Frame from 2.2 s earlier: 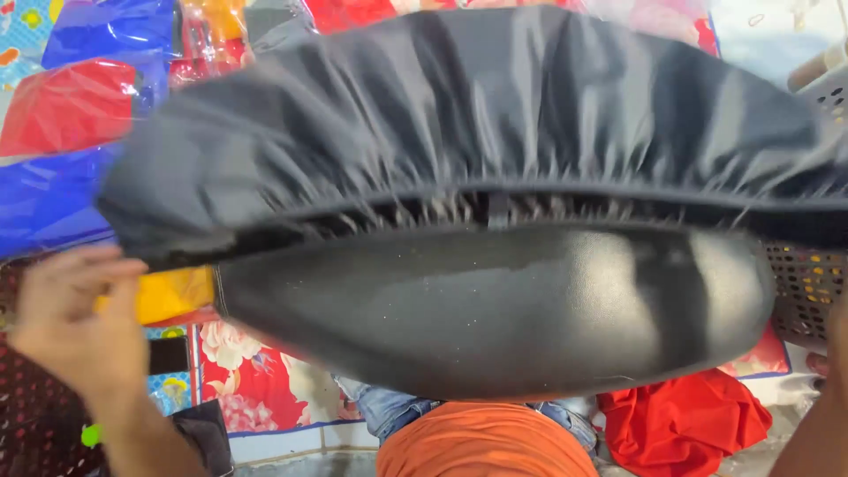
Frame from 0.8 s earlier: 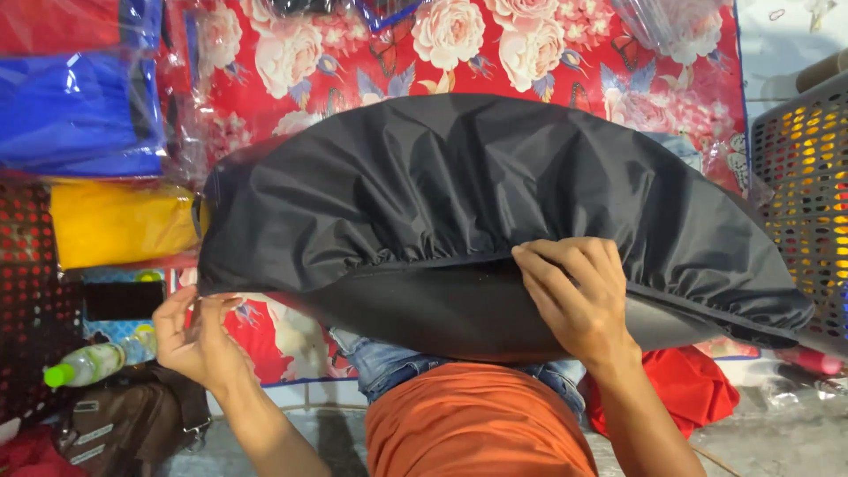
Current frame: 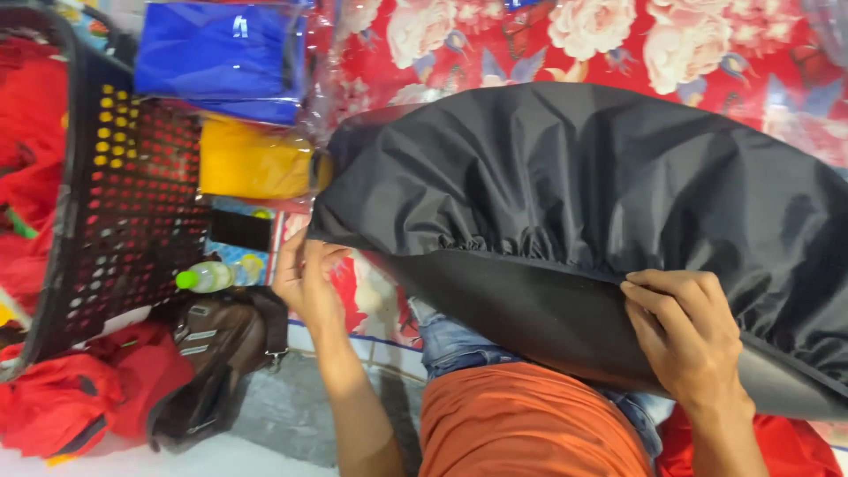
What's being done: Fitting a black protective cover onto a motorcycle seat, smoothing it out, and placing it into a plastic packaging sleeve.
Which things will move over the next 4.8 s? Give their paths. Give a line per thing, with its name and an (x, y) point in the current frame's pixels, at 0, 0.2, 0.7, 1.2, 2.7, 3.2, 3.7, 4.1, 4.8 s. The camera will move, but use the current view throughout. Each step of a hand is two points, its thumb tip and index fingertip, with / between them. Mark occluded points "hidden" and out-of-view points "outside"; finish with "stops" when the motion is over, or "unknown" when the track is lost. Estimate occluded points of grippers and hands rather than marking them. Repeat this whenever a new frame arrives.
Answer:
black fabric seat cover: (596, 186) (594, 183) (595, 182) (608, 190) (558, 187) (613, 202) (658, 221) (690, 222) (650, 219)
left hand: (319, 242)/(310, 231) (319, 243)/(313, 230) (322, 230)/(335, 238) (318, 233)/(329, 242) unknown
right hand: (625, 292)/(623, 287) (613, 294)/(613, 286) (606, 291)/(599, 270) (600, 290)/(594, 273) (459, 305)/(502, 223) (523, 324)/(537, 295) (817, 330)/(845, 306) outside outside

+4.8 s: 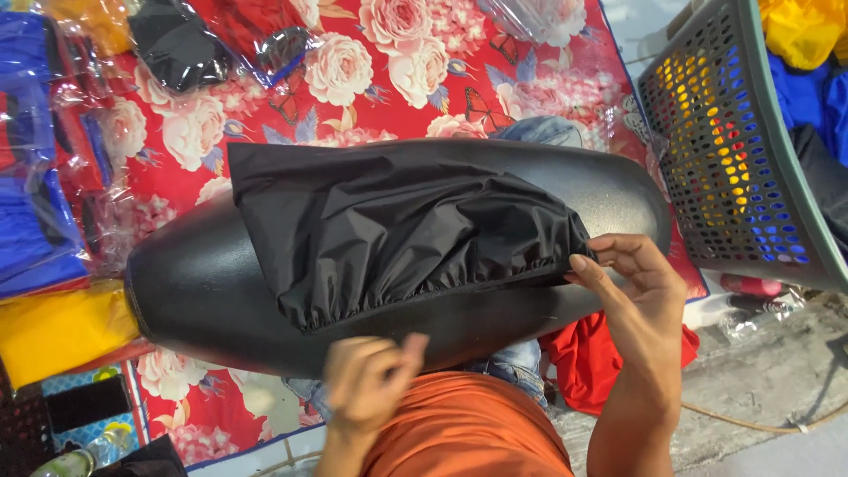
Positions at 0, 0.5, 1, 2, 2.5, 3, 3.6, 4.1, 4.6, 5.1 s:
black fabric seat cover: (404, 225) (410, 206) (420, 196) (412, 198) (414, 204) (413, 206) (421, 204) (425, 253) (430, 251) (420, 247)
left hand: (404, 328)/(389, 349) (444, 287)/(464, 277) (444, 282)/(460, 274) (511, 299)/(528, 276) (542, 315)/(551, 284) (422, 313)/(419, 288) (307, 289)/(296, 289) (333, 351)/(329, 351) (252, 204)/(250, 179) (243, 178)/(239, 198)
right hand: (577, 260)/(592, 249) (583, 248)/(600, 236) (592, 253)/(609, 247) (574, 267)/(593, 261) (567, 279)/(587, 264) (566, 275)/(580, 266) (577, 271)/(589, 260) (596, 258)/(605, 251) stops

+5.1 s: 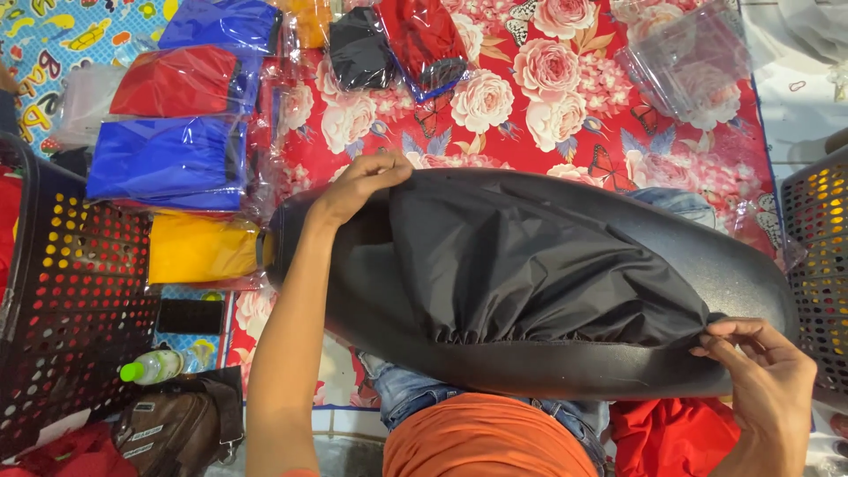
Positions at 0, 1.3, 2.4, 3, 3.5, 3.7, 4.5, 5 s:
left hand: (406, 169)/(395, 183) (468, 188)/(460, 183) (504, 203)/(500, 187) (513, 192)/(506, 189) (502, 187)/(491, 196) (505, 184)/(493, 194) (533, 192)/(523, 195) (531, 187)/(510, 200)
right hand: (704, 336)/(713, 330) (673, 240)/(667, 230) (582, 220)/(585, 221) (585, 209)/(587, 225) (593, 213)/(589, 224) (602, 241)/(594, 225) (618, 218)/(611, 221) (621, 252)/(626, 238)

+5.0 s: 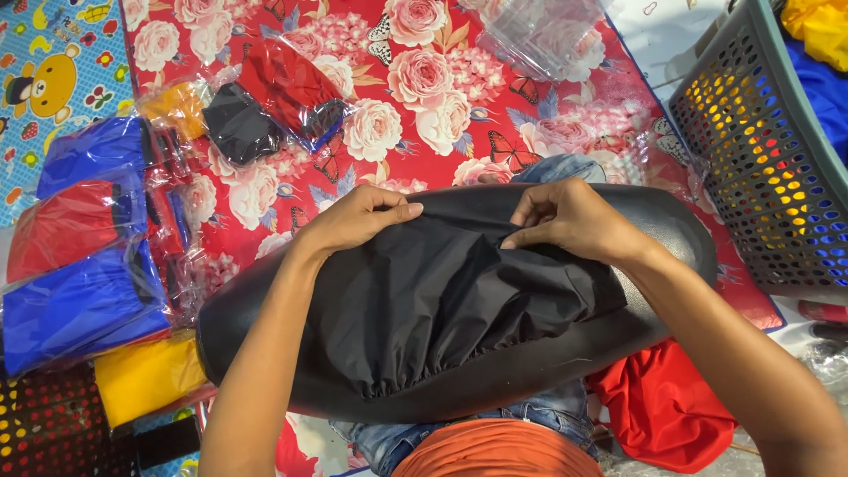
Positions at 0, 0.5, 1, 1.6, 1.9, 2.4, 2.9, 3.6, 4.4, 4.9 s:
black fabric seat cover: (450, 291) (454, 293) (453, 297) (454, 291) (449, 294) (438, 290) stops
left hand: (414, 211)/(401, 230) (451, 223)/(449, 209) (454, 213)/(443, 225) (466, 210)/(451, 220) (458, 206)/(453, 205) (364, 231)/(362, 227) (310, 247)/(311, 252) (310, 237)/(304, 256) (296, 235)/(299, 235) (361, 376)/(345, 377)
right hand: (511, 245)/(514, 229) (509, 217)/(503, 236) (511, 227)/(515, 225) (537, 214)/(537, 240) (552, 249)/(549, 229) (567, 240)/(555, 230) (567, 240)/(559, 234) (564, 242)/(553, 237) (578, 235)/(566, 231) (582, 232)/(574, 228)

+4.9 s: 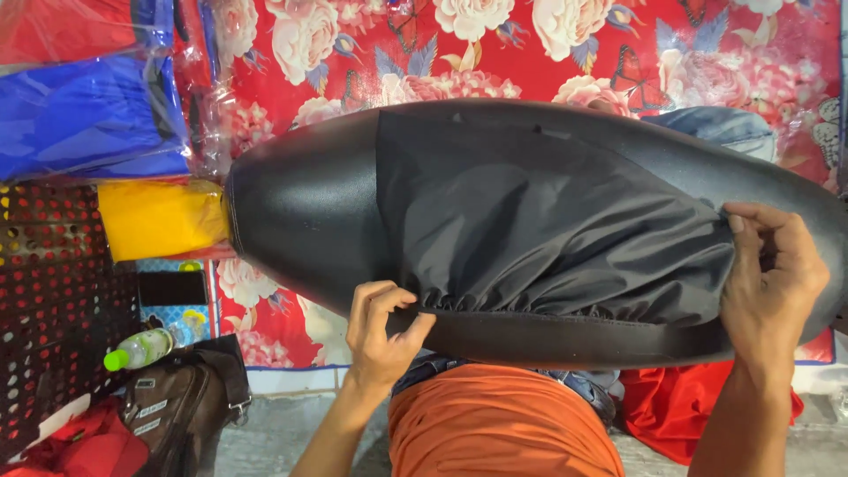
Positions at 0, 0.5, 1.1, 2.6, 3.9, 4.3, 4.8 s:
black fabric seat cover: (537, 228) (531, 214) (543, 206) (545, 197) (554, 209) (545, 210) (542, 230)
left hand: (422, 304)/(410, 303) (379, 269)/(383, 272) (391, 249)/(392, 253) (396, 264)/(394, 254) (539, 290)/(538, 284) (531, 293)/(533, 284) (447, 271)/(472, 266)
right hand: (742, 218)/(733, 210) (733, 253)/(726, 243) (596, 328)/(589, 311) (591, 329)/(578, 297) (718, 329)/(728, 299) (698, 340)/(721, 306) (581, 425)/(574, 375)

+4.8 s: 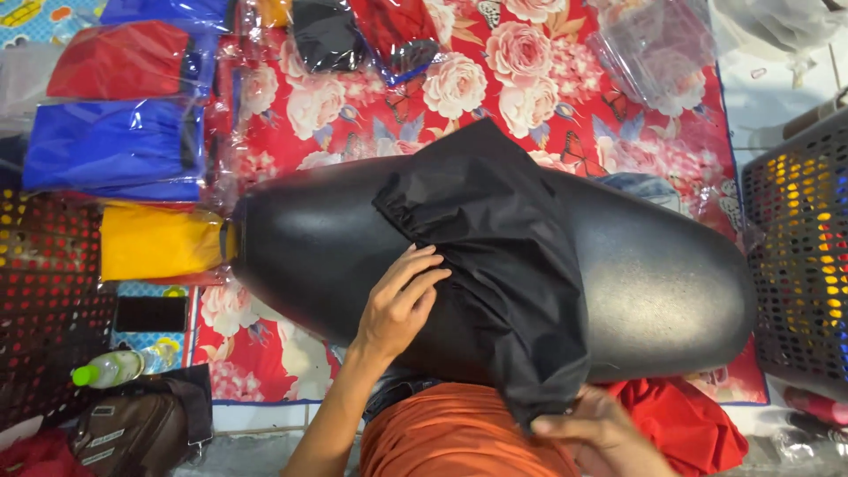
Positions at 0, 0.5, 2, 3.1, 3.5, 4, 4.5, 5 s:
black fabric seat cover: (504, 252) (484, 273) (478, 277) (499, 240) (502, 238) (507, 245) (504, 246) (507, 253)
left hand: (426, 280)/(447, 273) (469, 377)/(488, 373) (427, 352)/(439, 349) (471, 301)/(453, 309) (476, 292)/(455, 304) (534, 264)/(554, 219) (557, 221)/(575, 181) (559, 221)/(578, 179)
right hand: (537, 427)/(532, 386) (489, 459)/(489, 390) (484, 405)/(465, 406) (517, 302)/(518, 299) (525, 284)/(518, 294) stops

